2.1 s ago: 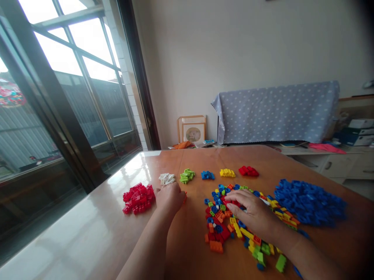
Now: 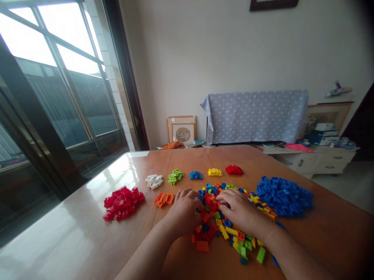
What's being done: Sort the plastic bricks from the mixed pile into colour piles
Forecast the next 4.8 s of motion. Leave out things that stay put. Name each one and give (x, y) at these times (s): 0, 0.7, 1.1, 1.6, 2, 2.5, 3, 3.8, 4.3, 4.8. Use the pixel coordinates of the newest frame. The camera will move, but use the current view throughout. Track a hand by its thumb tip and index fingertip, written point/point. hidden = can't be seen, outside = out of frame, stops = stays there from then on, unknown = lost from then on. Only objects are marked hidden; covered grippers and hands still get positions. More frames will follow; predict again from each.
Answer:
left hand: (200, 217)/(204, 214) (204, 219)/(207, 216) (201, 215)/(205, 215) (193, 209)/(198, 211) (199, 217)/(203, 216) (191, 202)/(193, 201) (172, 190)/(174, 189) (172, 188)/(175, 186) (205, 212)/(213, 205) (204, 212)/(203, 214)
right hand: (224, 205)/(218, 202) (221, 204)/(216, 200) (221, 204)/(216, 201) (221, 204)/(216, 201) (221, 204)/(216, 201) (220, 204)/(216, 201) (222, 203)/(217, 200) (225, 201)/(220, 199) (220, 210)/(213, 208) (239, 194)/(234, 194)

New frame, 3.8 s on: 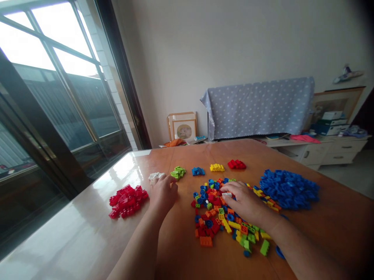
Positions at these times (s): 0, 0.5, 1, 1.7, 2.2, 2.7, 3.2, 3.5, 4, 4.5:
left hand: (173, 185)/(177, 183) (207, 208)/(215, 200) (206, 207)/(205, 209) (211, 211)/(222, 203) (212, 212)/(214, 215) (212, 212)/(213, 213) (211, 209)/(211, 211) (206, 203)/(207, 206) (206, 201)/(209, 198) (210, 207)/(212, 203)
right hand: (227, 196)/(222, 194) (222, 205)/(215, 203) (241, 189)/(236, 188) (225, 197)/(221, 196) (225, 195)/(221, 195) (228, 199)/(227, 199) (227, 196)/(228, 199) (229, 195)/(227, 197) (227, 193)/(225, 194) (219, 200)/(216, 202)

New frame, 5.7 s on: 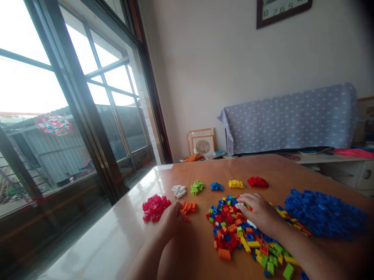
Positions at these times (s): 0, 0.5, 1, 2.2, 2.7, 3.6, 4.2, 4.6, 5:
small orange brick: hidden hidden hidden hidden hidden (200, 225) (193, 215) (189, 214) (189, 213)
left hand: (180, 218)/(182, 214) (184, 215)/(184, 213) (184, 217)/(183, 215) (226, 213)/(231, 213) (228, 212)/(231, 212) (193, 218)/(199, 219) (189, 220)/(188, 221) (189, 218)/(186, 219) (186, 217)/(187, 217)

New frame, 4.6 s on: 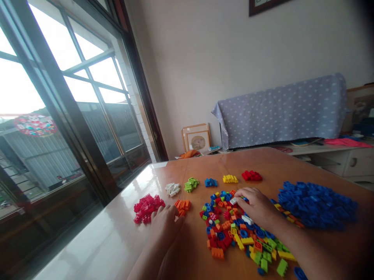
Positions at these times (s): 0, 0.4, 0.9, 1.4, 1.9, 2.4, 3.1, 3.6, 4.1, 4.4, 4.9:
left hand: (181, 217)/(178, 219) (179, 217)/(179, 216) (184, 212)/(184, 217) (200, 220)/(201, 226) (206, 230)/(213, 228) (203, 225)/(208, 229) (195, 217)/(198, 218) (167, 196)/(169, 192) (193, 188)/(196, 190) (200, 196)/(202, 197) (220, 222)/(224, 230)
right hand: (239, 199)/(237, 201) (239, 199)/(236, 201) (244, 197)/(239, 197) (244, 206)/(235, 205) (241, 207)/(235, 208) (261, 184)/(256, 181) (272, 186)/(269, 183) (281, 250)/(276, 230) (311, 247)/(305, 239) (313, 260)/(318, 270) (299, 258)/(311, 271)

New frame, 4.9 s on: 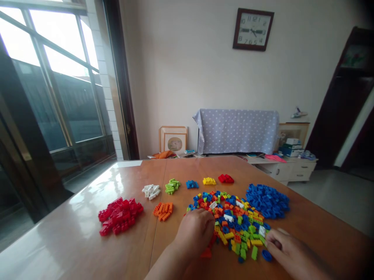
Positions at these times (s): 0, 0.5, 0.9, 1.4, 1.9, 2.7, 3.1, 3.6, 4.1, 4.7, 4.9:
small lime green brick: hidden hidden (259, 227) (199, 188) (177, 182) hidden hidden hidden hidden hidden hidden
left hand: (211, 222)/(214, 229) (206, 213)/(208, 217) (214, 221)/(209, 206) (198, 206)/(198, 202) (197, 208)/(199, 206) (202, 207)/(201, 203) (206, 210)/(203, 203) stops
right hand: (266, 244)/(272, 252) (266, 239)/(271, 246) (259, 227)/(262, 233) (201, 188)/(199, 189) (178, 183)/(178, 183) (221, 203)/(219, 205) (231, 225)/(226, 220) (230, 204)/(226, 204) (238, 200)/(234, 201) (234, 203)/(231, 207) (227, 224)/(222, 206)

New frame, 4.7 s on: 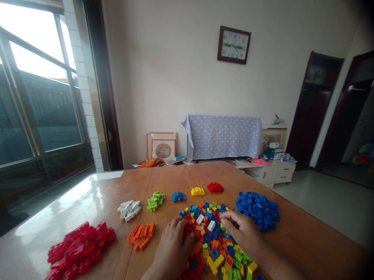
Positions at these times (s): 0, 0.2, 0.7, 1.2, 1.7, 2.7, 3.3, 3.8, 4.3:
small lime green brick: hidden hidden hidden hidden hidden hidden (204, 237) (167, 204) (163, 204)
left hand: (191, 234)/(189, 224) (191, 235)/(190, 224) (191, 235)/(190, 224) (192, 234)/(190, 224) (192, 234)/(191, 225) (192, 236)/(190, 227) (191, 237)/(189, 229) (176, 230)/(181, 222) (175, 231)/(179, 226)
right hand: (223, 220)/(221, 225) (216, 250)/(210, 225) (214, 263)/(204, 224) (222, 221)/(219, 214) (234, 232)/(233, 236) (229, 251)/(233, 256) (207, 231)/(211, 237) (169, 206)/(170, 207) (159, 201)/(163, 200)

